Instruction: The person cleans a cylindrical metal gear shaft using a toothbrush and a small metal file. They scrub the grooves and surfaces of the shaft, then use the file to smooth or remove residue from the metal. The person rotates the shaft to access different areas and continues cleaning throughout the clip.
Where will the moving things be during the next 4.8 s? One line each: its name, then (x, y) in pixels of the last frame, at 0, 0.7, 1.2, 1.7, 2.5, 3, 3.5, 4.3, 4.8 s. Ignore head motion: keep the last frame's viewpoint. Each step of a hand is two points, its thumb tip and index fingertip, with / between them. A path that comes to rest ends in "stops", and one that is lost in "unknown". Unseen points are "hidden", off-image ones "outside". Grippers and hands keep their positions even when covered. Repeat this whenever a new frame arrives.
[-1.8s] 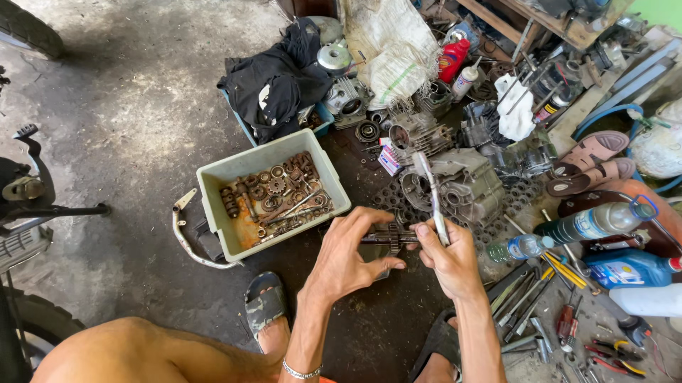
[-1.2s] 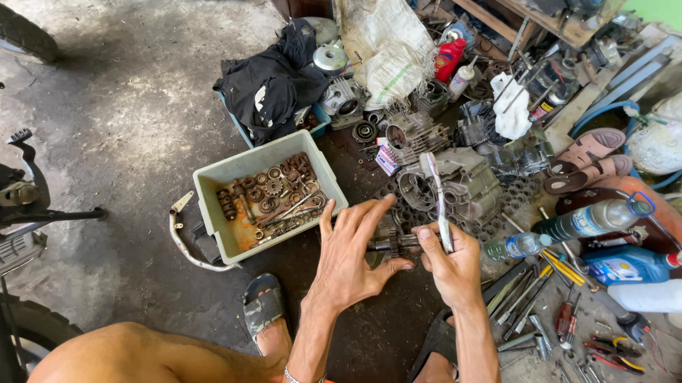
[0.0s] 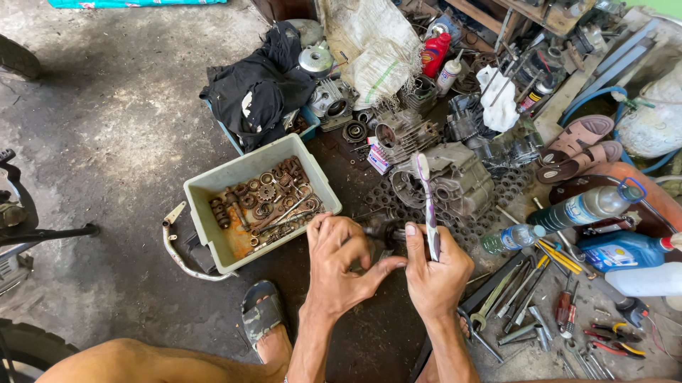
metal gear shaft: (386, 233) (387, 232) (381, 237) (385, 240) (382, 236) (375, 236) (352, 226) (346, 222) (348, 230)
purple and white toothbrush: (428, 204) (413, 216) (401, 211) (406, 212) (414, 201) (447, 186) (404, 202) (398, 213) (388, 245)
left hand: (405, 268)/(375, 244) (394, 245)/(383, 211) (394, 249)/(385, 217) (395, 252)/(391, 221) (396, 255)/(384, 217) (390, 256)/(381, 220) (329, 218)/(370, 212) (326, 220)/(363, 213) (360, 266)/(369, 208)
right hand: (411, 228)/(414, 235) (405, 235)/(410, 232) (399, 234)/(411, 243) (407, 237)/(411, 251) (406, 233)/(405, 244) (427, 226)/(412, 229) (430, 233)/(415, 228) (417, 236)/(409, 227) (385, 256)/(379, 259)

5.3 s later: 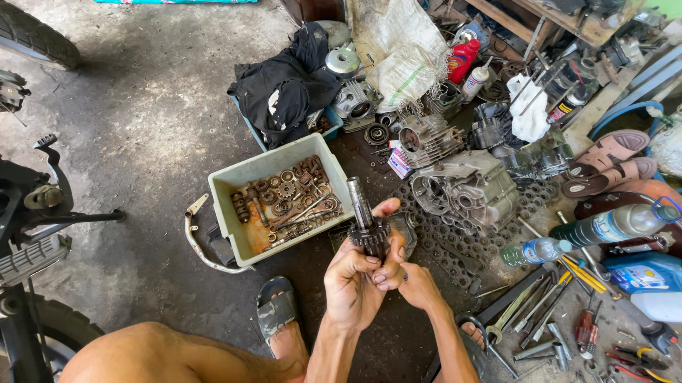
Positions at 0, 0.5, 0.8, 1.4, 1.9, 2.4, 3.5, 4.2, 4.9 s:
metal gear shaft: (369, 232) (344, 216) (325, 242) (347, 243) (352, 242) (365, 239) (359, 238) (355, 250) (371, 253)
purple and white toothbrush: (402, 271) (384, 276) (356, 295) (374, 262) (369, 260) (380, 263) (379, 261) (383, 274) (385, 265)
left hand: (377, 264)/(396, 206) (346, 236)/(331, 207) (327, 259)/(312, 237) (353, 265)/(332, 232) (353, 263)/(327, 223) (361, 262)/(336, 220) (357, 260)/(326, 224) (356, 259)/(344, 250) (369, 262)/(361, 251)
right hand: (396, 278)/(394, 269) (390, 283)/(391, 280) (361, 299)/(364, 298) (390, 273)/(383, 266) (385, 267)/(381, 268) (401, 266)/(397, 264) (398, 265)/(396, 263) (402, 294)/(407, 288) (471, 288)/(477, 287)

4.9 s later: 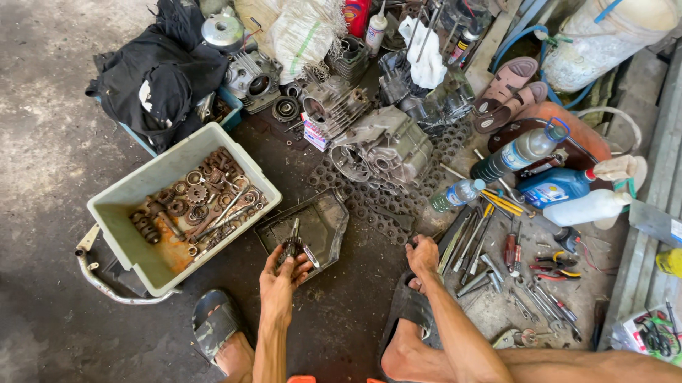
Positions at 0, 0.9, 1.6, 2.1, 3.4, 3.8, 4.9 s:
metal gear shaft: (291, 246) (271, 184) (247, 201) (277, 188) (302, 215) (305, 212) (306, 222)
small metal file: (411, 242) (322, 191) (319, 259) hidden (348, 196) (339, 191) (339, 193)
left hand: (290, 258)/(282, 246) (276, 219)/(298, 195) (309, 224)/(319, 241) (293, 236)/(283, 212) (318, 222)/(299, 242) (321, 217)/(305, 242) (331, 232)/(289, 246)
right hand: (408, 244)/(414, 242) (330, 201)/(325, 185) (317, 267)/(325, 260) (336, 223)/(314, 217) (344, 203)/(351, 187) (352, 198)/(344, 196) (342, 197)/(360, 193)

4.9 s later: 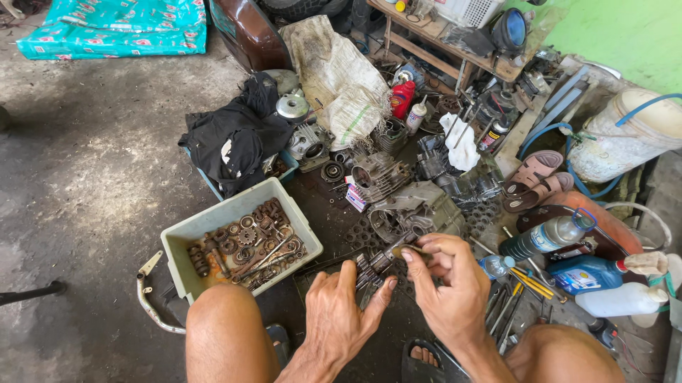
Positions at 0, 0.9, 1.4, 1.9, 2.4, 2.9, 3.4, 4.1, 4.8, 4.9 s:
metal gear shaft: (370, 271) (370, 274) (379, 281) (397, 222) (383, 222) (382, 239) (383, 242) (390, 243) (388, 248) (379, 261)
small metal file: (406, 251) (405, 238) (414, 247) (426, 191) (411, 195) (411, 206) (416, 208) (417, 215) (425, 211) (409, 223)
left hand: (391, 283)/(353, 290) (391, 286)/(358, 291) (396, 283)/(387, 306) (421, 234)/(385, 238) (406, 235)/(373, 242) (400, 255)/(366, 259) (398, 247)/(371, 267) (386, 239)/(368, 281) (382, 242)/(371, 284) (377, 237)/(370, 280)
right hand: (408, 255)/(424, 253) (412, 257)/(397, 235) (415, 251)/(397, 246) (435, 192)/(420, 180) (415, 201)/(402, 185) (411, 210)/(398, 199) (414, 213)/(404, 202) (413, 222)/(406, 209) (409, 228)/(401, 222) (406, 229)/(395, 220)

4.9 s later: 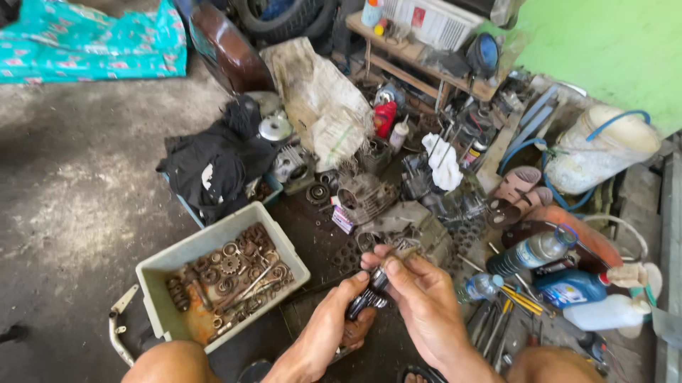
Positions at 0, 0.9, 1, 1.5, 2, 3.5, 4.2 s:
metal gear shaft: (370, 293) (372, 280) (376, 277) (376, 280) (366, 288) (370, 301) (369, 299)
small metal file: (399, 252) (400, 251) (400, 256) (432, 227) (408, 272) (404, 298) (407, 296)
left hand: (367, 268)/(360, 314) (391, 292)/(358, 298) (393, 292)/(360, 299) (391, 296)/(351, 300) (381, 309)/(339, 308) (380, 329)/(340, 314) (364, 317)/(346, 307)
right hand: (396, 259)/(385, 249) (399, 253)/(385, 250) (400, 252)/(384, 249) (437, 249)/(432, 240) (405, 285)/(385, 264) (409, 311)/(405, 300) (401, 308)/(401, 297)

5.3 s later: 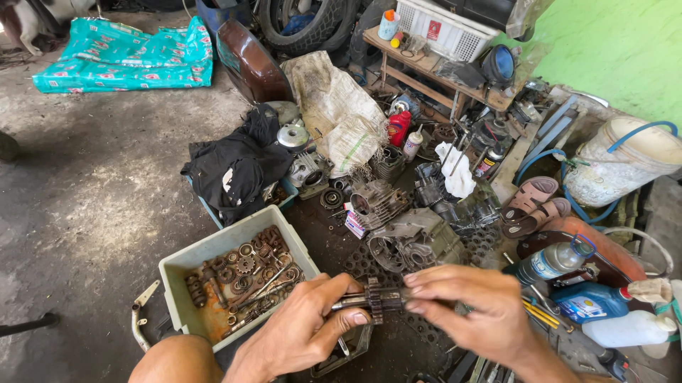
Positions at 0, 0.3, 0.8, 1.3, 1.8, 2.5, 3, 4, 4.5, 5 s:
left hand: (366, 311)/(356, 308) (364, 313)/(353, 314) (364, 310)/(351, 319) (357, 303)/(356, 327) (358, 294)/(354, 330) (354, 294)/(352, 328) (358, 295)/(356, 330) (364, 298)/(348, 322) (367, 306)/(352, 319) (364, 317)/(358, 311)

